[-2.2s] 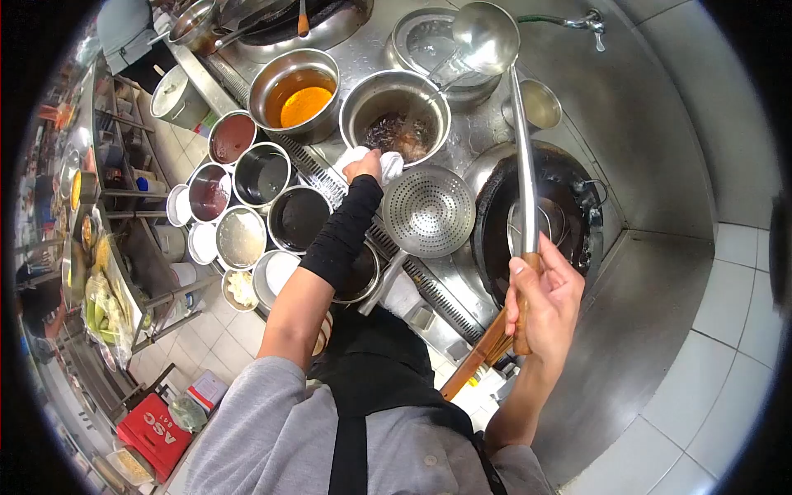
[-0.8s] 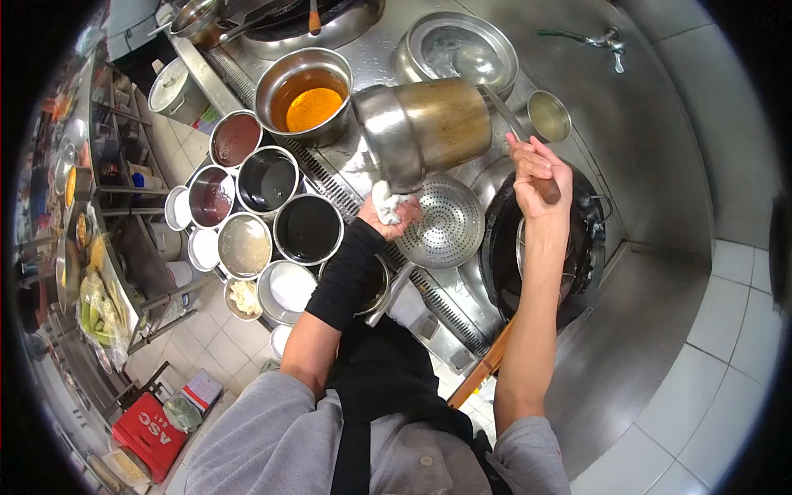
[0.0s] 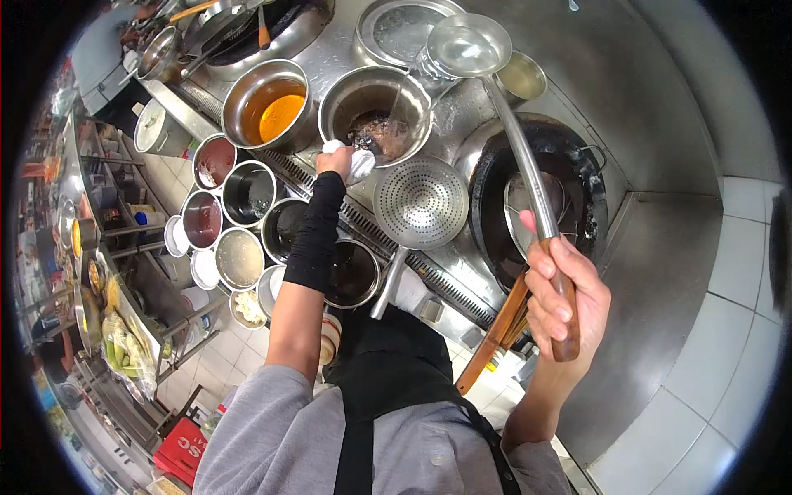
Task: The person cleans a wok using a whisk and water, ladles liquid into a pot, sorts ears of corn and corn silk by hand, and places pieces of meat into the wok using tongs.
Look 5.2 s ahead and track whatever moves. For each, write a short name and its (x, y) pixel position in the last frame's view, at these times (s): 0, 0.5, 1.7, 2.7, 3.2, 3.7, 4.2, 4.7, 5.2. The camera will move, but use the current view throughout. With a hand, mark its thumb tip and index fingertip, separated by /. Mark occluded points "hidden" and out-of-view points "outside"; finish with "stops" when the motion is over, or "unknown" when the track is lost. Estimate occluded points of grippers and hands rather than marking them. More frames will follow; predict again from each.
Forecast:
long steel ladle with wooden grip: (520, 148) (511, 155) (446, 60) (518, 122) (539, 145) (488, 140) (483, 92) (479, 73) (447, 66)
tall stained steel pot: (376, 116) (374, 115) (383, 112) (389, 114) (387, 113) (371, 111) (414, 109) (393, 102) (356, 123)
small folded white cloth: (355, 161) (363, 165) (367, 191) (352, 142) (351, 140) (359, 163) (384, 185) (374, 189) (333, 192)
left hand: (346, 150)/(346, 151) (354, 150)/(358, 153) (366, 168)/(398, 174) (352, 126)/(331, 129) (349, 125)/(332, 128) (359, 148)/(364, 152) (383, 161)/(406, 173) (389, 161)/(409, 171) (331, 170)/(337, 177)
right hand: (565, 242)/(531, 217) (539, 271)/(521, 238) (458, 70)/(461, 79) (568, 185)/(522, 169) (560, 246)/(543, 218) (493, 261)/(514, 229) (506, 183)/(516, 165) (492, 100)/(495, 101) (480, 75)/(463, 83)

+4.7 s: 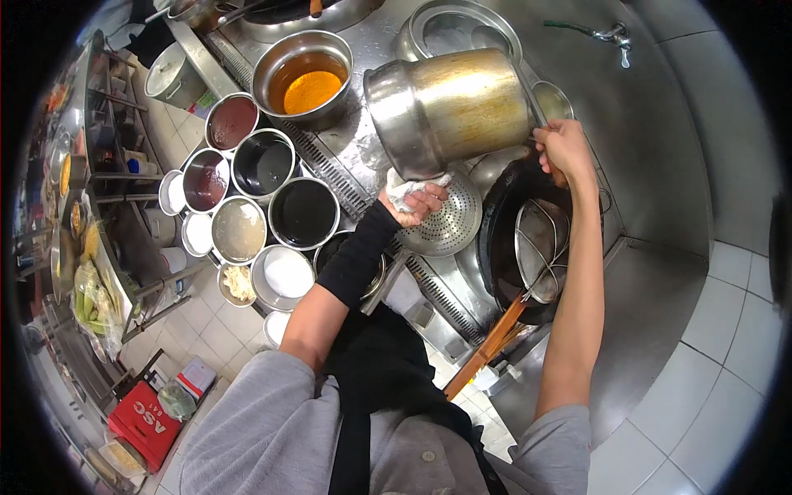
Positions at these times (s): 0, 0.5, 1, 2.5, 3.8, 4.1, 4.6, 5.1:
long steel ladle with wooden grip: (533, 104) (510, 91) (578, 150) (579, 176) (506, 91) (548, 121) (543, 189) (541, 172)
tall stained steel pot: (445, 109) (399, 118) (423, 107) (459, 108) (411, 114) (425, 113) (424, 115) (415, 111)
small folded white cloth: (406, 189) (359, 182) (392, 143) (426, 181) (382, 166) (399, 153) (397, 150) (391, 155)
left hand: (426, 165)/(446, 180) (361, 159)/(367, 168) (394, 126)/(402, 133) (440, 164)/(465, 170) (381, 146)/(389, 153) (398, 137)/(403, 143) (392, 132)/(388, 138) (391, 139)/(396, 143)
right hand: (539, 133)/(540, 134) (539, 109)/(520, 111) (605, 200)/(581, 193) (525, 300)/(531, 302) (529, 107)/(516, 108) (571, 164)/(551, 159) (565, 262)/(542, 243) (520, 277)/(544, 254)

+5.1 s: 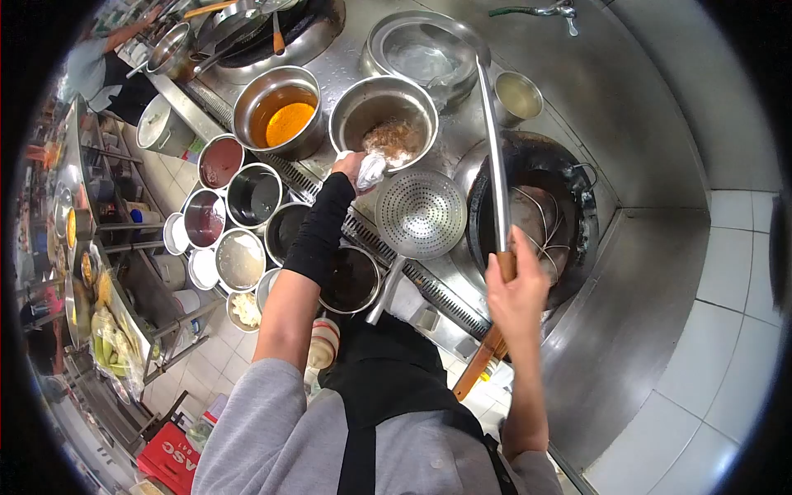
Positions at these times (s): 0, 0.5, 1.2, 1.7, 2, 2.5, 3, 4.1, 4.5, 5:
long steel ladle with wooden grip: (495, 151) (508, 170) (520, 207) (521, 227) (521, 237) (516, 232) (536, 214) (281, 97) (278, 114) (410, 100)
tall stained steel pot: (384, 124) (410, 111) (412, 113) (401, 120) (406, 131) (393, 134) (354, 131) (344, 165) stops
small folded white cloth: (369, 170) (394, 182) (408, 202) (399, 213) (396, 225) (388, 231) (345, 201) (314, 286) (305, 306) (394, 312)
left hand: (366, 154)/(371, 157) (395, 162)/(424, 166) (428, 179)/(449, 183) (415, 195)/(442, 202) (409, 202)/(438, 216) (397, 212)/(429, 226) (340, 191)/(351, 198) (326, 271)/(314, 279) (310, 293)/(302, 300) (398, 318)/(386, 288)
right hand: (496, 256)/(516, 229) (476, 285)/(482, 284) (491, 319)/(497, 322) (494, 343)/(501, 344) (486, 358)/(495, 357) (482, 360)/(490, 359) (493, 326)/(502, 325) (330, 151)/(335, 140) (323, 153)/(324, 144) (436, 219)/(447, 200)

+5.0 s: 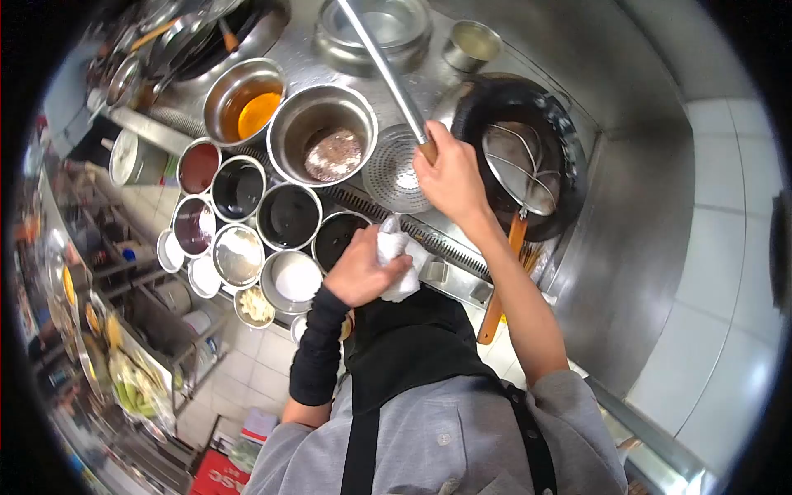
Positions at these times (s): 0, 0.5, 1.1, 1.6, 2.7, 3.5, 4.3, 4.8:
long steel ladle with wooden grip: (371, 52) (619, 220) (534, 296) (529, 298) (479, 66) (453, 47) (530, 128) (492, 74)
small folded white cloth: (401, 262) (409, 253) (418, 261) stops
perforated steel skimmer: (398, 176) (398, 176) (398, 176) (398, 176) (407, 184) (403, 94) (409, 92) (426, 106)
left hand: (406, 262)/(387, 236) (429, 264)/(412, 252) (435, 299)/(426, 277) (492, 356)/(483, 344) (408, 276)/(389, 263) (420, 165)/(414, 169) (430, 161)/(426, 164) (440, 160)/(446, 160)
right hand: (421, 151)/(427, 133) (590, 274)/(588, 281) (497, 336)/(504, 333) (502, 337)/(512, 333) (504, 132)/(504, 136) (483, 63)/(469, 68) (568, 188)/(550, 178) (514, 138)/(518, 144)

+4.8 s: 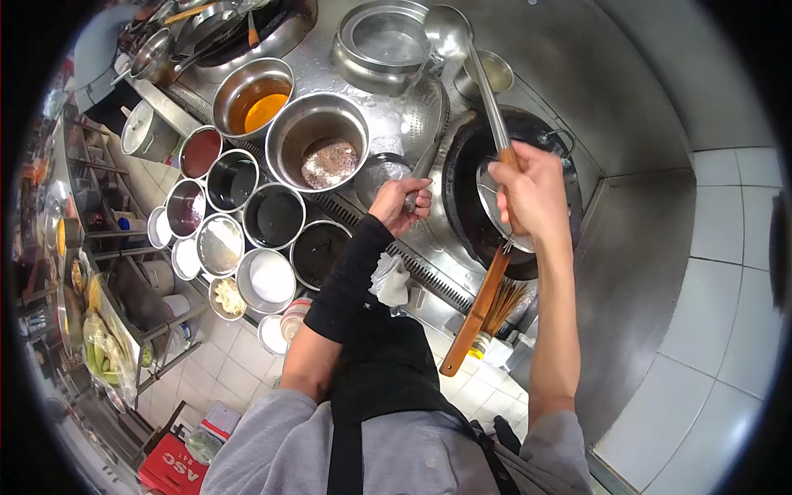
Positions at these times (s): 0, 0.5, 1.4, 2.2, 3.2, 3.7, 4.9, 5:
long steel ladle with wooden grip: (488, 99) (604, 163) (501, 337) (491, 340) stops
perforated steel skimmer: (424, 127) (398, 184) (390, 216) stops
left hand: (424, 181)/(431, 182) (389, 276)/(393, 271) (495, 449)/(486, 433) (374, 459)/(381, 447) (236, 351)/(236, 343) (237, 346)/(234, 339) (342, 379)/(349, 361) (350, 369)/(352, 348)
right hand: (495, 163)/(499, 170) (594, 231)/(601, 218) (459, 375)/(478, 370) (351, 384)/(357, 376) (313, 287)/(312, 280) (313, 286)/(312, 279) (386, 331)/(390, 326) (371, 346)/(378, 342)

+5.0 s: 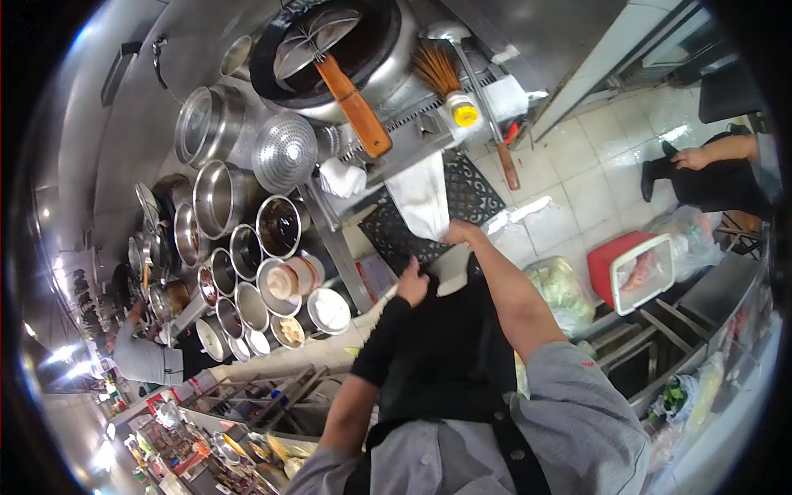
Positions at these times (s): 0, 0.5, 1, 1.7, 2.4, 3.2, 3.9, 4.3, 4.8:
larger white towel: (421, 198) (453, 227) (462, 257) (503, 279) (495, 254) hidden hidden hidden hidden
left hand: (427, 274)/(413, 258) (454, 241)/(458, 229) (382, 185)/(386, 186) (413, 206)/(411, 201) (417, 203)/(431, 213) (511, 205)/(508, 202) (634, 385)/(624, 378) outside/(505, 465) (428, 480)/(443, 473)
right hand: (437, 239)/(446, 230) (456, 231)/(461, 237) (564, 276)/(563, 275) (541, 316)/(537, 315) (449, 228)/(445, 228) (544, 304)/(547, 296) (471, 371)/(468, 368) (431, 433)/(438, 436) (379, 448)/(384, 450)

